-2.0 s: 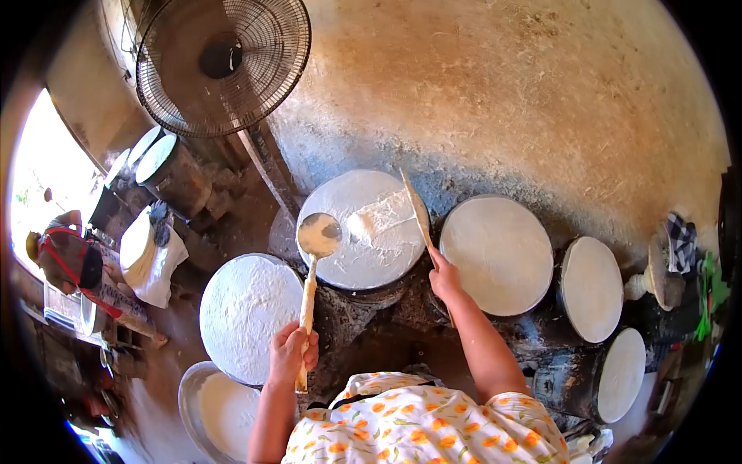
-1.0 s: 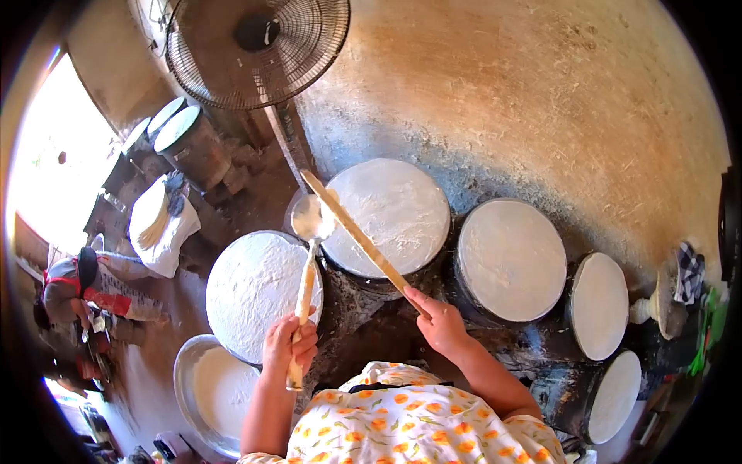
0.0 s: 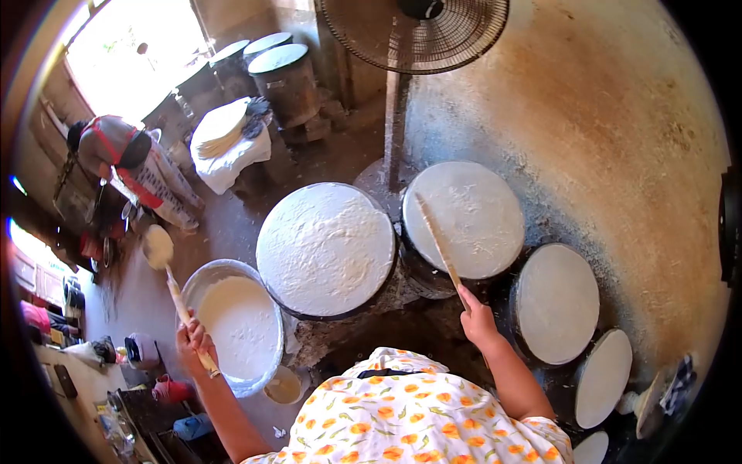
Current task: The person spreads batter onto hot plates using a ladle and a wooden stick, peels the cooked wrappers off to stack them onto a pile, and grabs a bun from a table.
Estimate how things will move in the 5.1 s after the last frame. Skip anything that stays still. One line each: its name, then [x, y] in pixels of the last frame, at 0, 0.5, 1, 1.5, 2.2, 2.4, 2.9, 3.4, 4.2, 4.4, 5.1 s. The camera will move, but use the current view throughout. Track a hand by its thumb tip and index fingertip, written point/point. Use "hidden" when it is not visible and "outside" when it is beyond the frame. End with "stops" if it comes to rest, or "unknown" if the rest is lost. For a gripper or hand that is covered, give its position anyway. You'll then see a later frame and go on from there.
metal ladle with wooden handle: [176, 296] [253, 350] [261, 341] hidden hidden hidden hidden hidden hidden hidden hidden
flat wooden spreading stick: [442, 251] [365, 240] [406, 297] [560, 399] outside outside outside outside outside outside outside
thin round cooked wrapper: [604, 378] [604, 378] [604, 378] [604, 378] [604, 378] [600, 381] [636, 424] hidden outside stops
left hand: [180, 323]/[190, 308] [246, 353]/[248, 354] [287, 330]/[289, 333] [463, 349]/[462, 349] [599, 334]/[595, 323] [598, 333]/[592, 328] [650, 401]/[649, 402] unknown
right hand: [467, 313]/[461, 288] [401, 286]/[385, 265] [429, 368]/[429, 340] [523, 445]/[546, 429] outside outside outside outside outside outside outside

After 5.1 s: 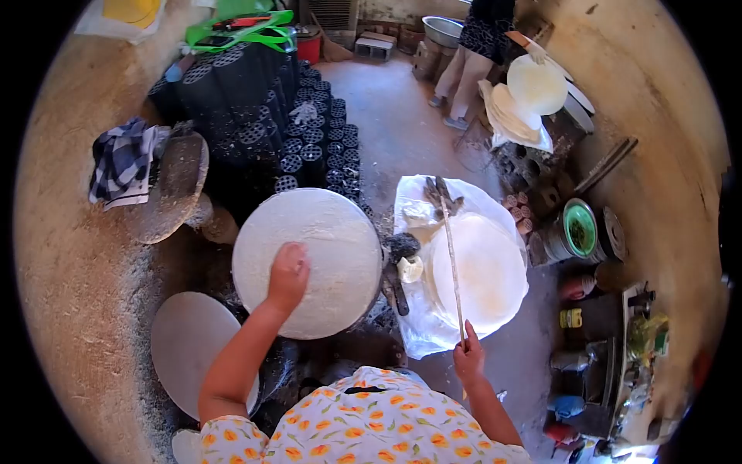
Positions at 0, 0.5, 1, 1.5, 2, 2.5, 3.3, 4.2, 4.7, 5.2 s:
flat wooden spreading stick: [453, 273] [497, 288] [512, 297] [514, 292] [445, 257] [325, 359] outside outside outside outside
bitten bun with green filling: [410, 269] [410, 269] [412, 266] [405, 266] [413, 335] outside hidden hidden outside outside
left hand: [306, 260]/[305, 247] [407, 275]/[389, 260] [412, 275]/[396, 266] [402, 274]/[389, 267] [415, 342]/[389, 330] outside outside unknown
right hand: [458, 347]/[469, 323] [492, 357]/[502, 337] [502, 361]/[512, 344] [503, 358]/[512, 340] [477, 321]/[474, 299] [411, 375]/[390, 366] outside outside outside outside

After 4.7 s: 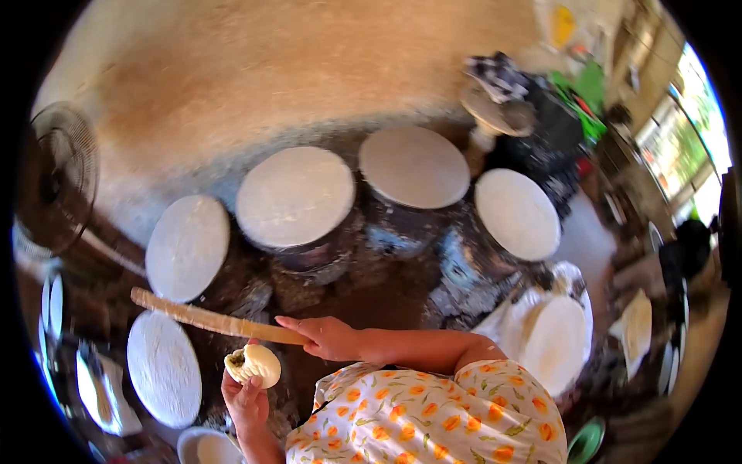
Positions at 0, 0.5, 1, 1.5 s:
flat wooden spreading stick: [223, 324] [357, 284] [431, 258] [427, 254]
bitten bun with green filling: [253, 365] [382, 308] [431, 265] [422, 253]
left hand: [255, 379]/[242, 348] [383, 320]/[374, 293] [442, 271]/[416, 254] [431, 255]/[407, 239]
right hand: [307, 346]/[280, 315] [437, 321]/[433, 298] [565, 290]/[568, 277] [566, 286]/[570, 280]

